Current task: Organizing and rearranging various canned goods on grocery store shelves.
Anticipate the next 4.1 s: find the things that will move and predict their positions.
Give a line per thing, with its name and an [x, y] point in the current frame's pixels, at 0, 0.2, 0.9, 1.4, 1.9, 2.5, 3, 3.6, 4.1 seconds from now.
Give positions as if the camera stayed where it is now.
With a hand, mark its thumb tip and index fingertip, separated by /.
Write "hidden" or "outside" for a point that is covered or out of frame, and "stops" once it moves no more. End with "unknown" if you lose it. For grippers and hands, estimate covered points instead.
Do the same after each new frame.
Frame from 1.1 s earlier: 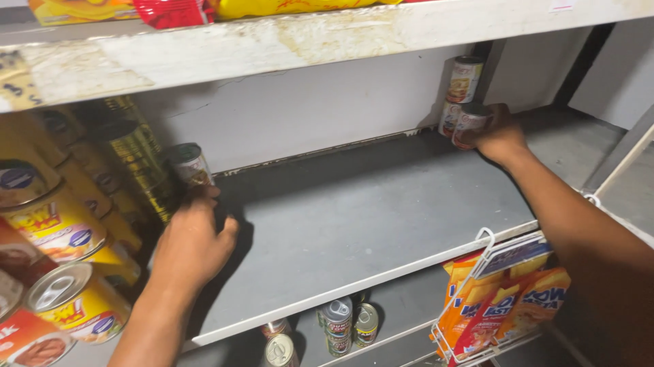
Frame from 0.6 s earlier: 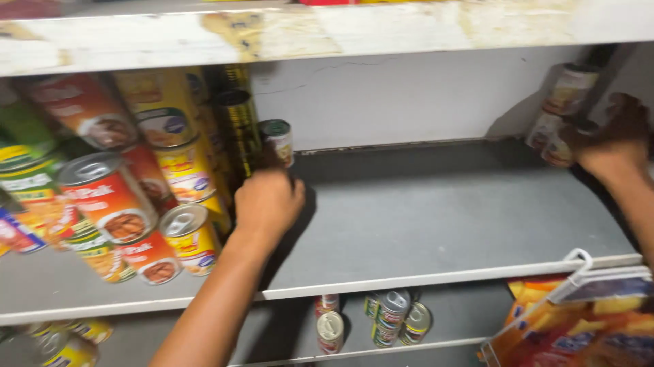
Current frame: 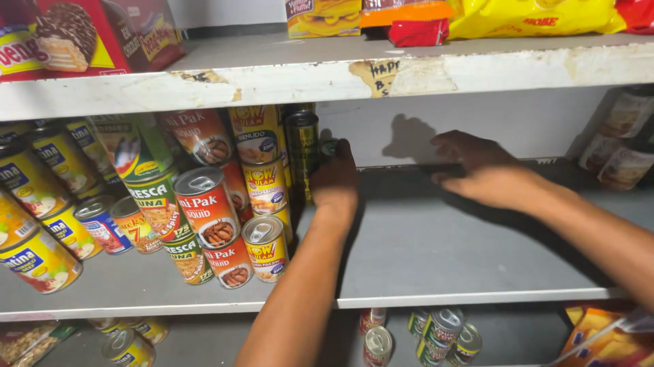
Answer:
small white-labeled can with green lid: [329, 155] [344, 152] [542, 155] outside outside outside outside outside outside
small white-labeled can with green lid: [628, 112] [628, 112] [628, 112] [628, 112] [628, 112] [631, 123] outside outside outside
left hand: [343, 161]/[341, 154] [350, 165]/[351, 147] [421, 181]/[420, 158] [559, 192]/[545, 162] [635, 193]/[616, 164] [610, 202]/[597, 169] outside/[642, 198] outside/[645, 179] outside/[643, 166]
right hand: [437, 179]/[439, 141] [413, 181]/[415, 142] [538, 162]/[563, 130] outside outside [636, 106]/[652, 89] outside outside outside

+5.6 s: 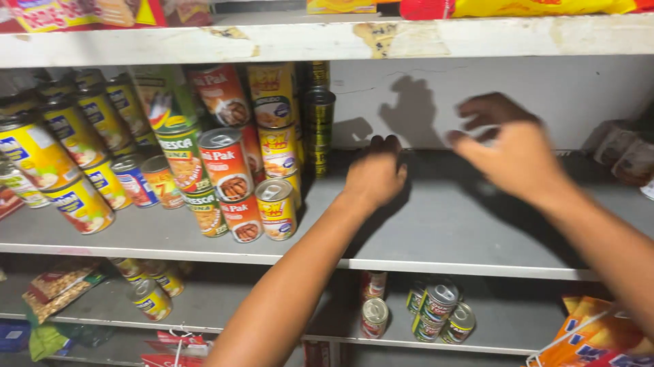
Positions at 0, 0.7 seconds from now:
black can with yellow lettering: [319, 112] [332, 114]
left hand: [403, 168]/[393, 150] [357, 168]/[348, 155]
right hand: [454, 140]/[465, 110] [324, 123]/[342, 96]

